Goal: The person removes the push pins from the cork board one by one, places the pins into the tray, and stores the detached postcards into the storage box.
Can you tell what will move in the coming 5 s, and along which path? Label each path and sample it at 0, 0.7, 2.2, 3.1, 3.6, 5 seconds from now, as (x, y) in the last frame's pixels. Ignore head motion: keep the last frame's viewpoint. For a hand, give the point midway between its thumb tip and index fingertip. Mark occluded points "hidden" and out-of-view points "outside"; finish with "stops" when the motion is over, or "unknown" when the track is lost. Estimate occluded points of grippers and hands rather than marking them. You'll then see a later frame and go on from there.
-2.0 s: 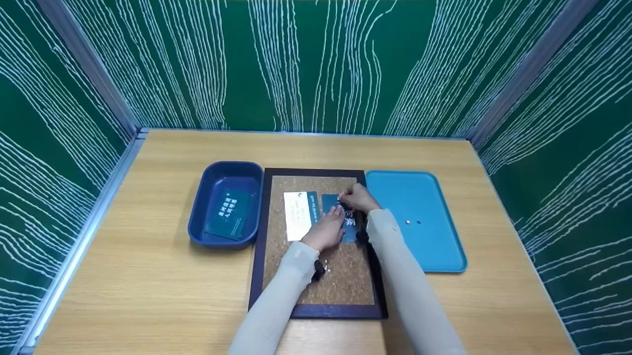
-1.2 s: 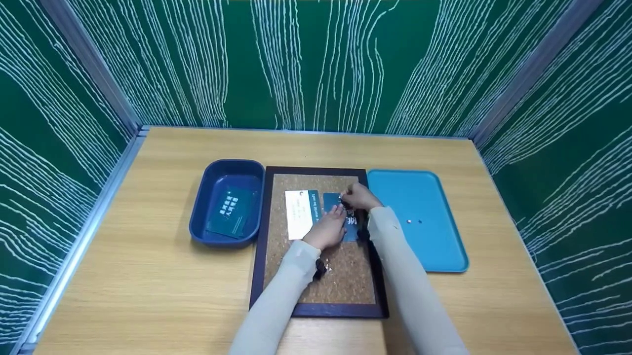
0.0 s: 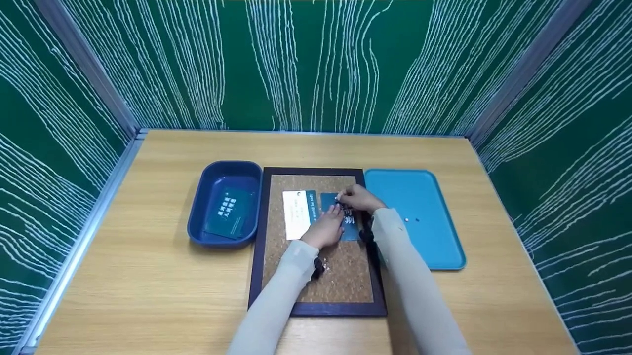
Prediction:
small metal push pin: (337, 198) (338, 198) (369, 191) (393, 191) (401, 190) (419, 231)
right hand: (350, 197) (353, 196) (383, 189) (408, 189) (417, 189) (422, 191)

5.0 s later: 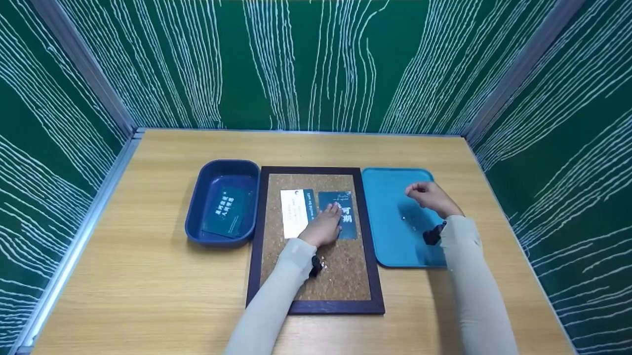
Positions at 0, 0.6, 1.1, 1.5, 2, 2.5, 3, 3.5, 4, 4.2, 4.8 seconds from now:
right hand: (418, 189) (417, 188) (410, 183) (396, 183) (378, 186) (371, 188) (370, 190) (369, 191) stops

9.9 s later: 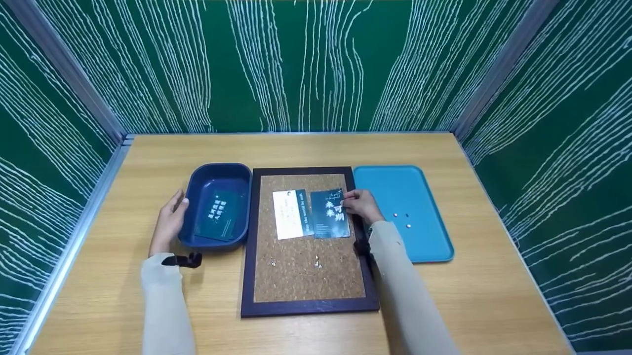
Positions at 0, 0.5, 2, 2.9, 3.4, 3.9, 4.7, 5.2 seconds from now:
teal postcard with large white characters: (329, 214) (329, 213) (330, 213) (331, 207) (318, 197) (295, 194) (260, 193) (244, 195)
right hand: (355, 198) (355, 198) (356, 198) (359, 190) (346, 181) (324, 177) (292, 178) (277, 178)

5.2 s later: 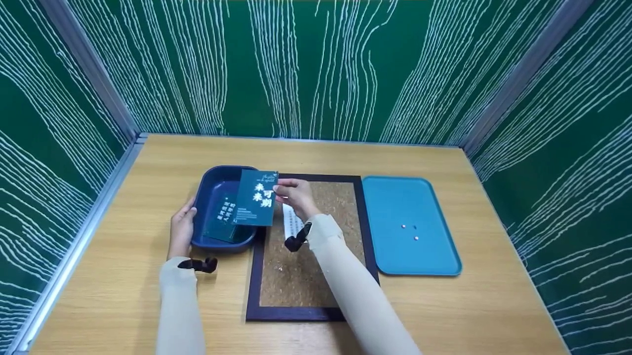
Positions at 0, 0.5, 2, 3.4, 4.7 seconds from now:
teal postcard with large white characters: (255, 198) (245, 201) (234, 207) (228, 209) (231, 220)
right hand: (288, 183) (277, 185) (265, 192) (260, 194) (266, 195)

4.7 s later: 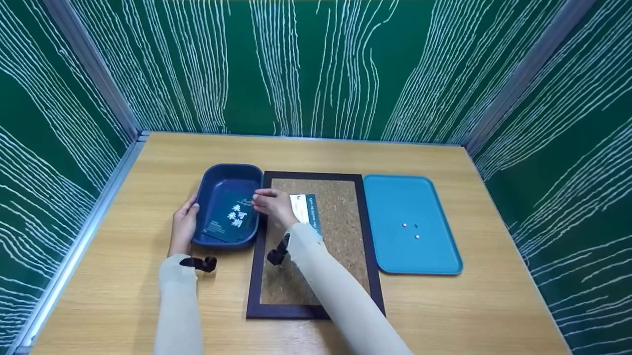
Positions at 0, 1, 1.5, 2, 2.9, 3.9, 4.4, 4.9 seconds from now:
left hand: (209, 196) (243, 186) (290, 193) (312, 202) (318, 214) stops
right hand: (267, 193) (299, 188) (317, 189) (323, 189) (324, 192) (315, 195) stops

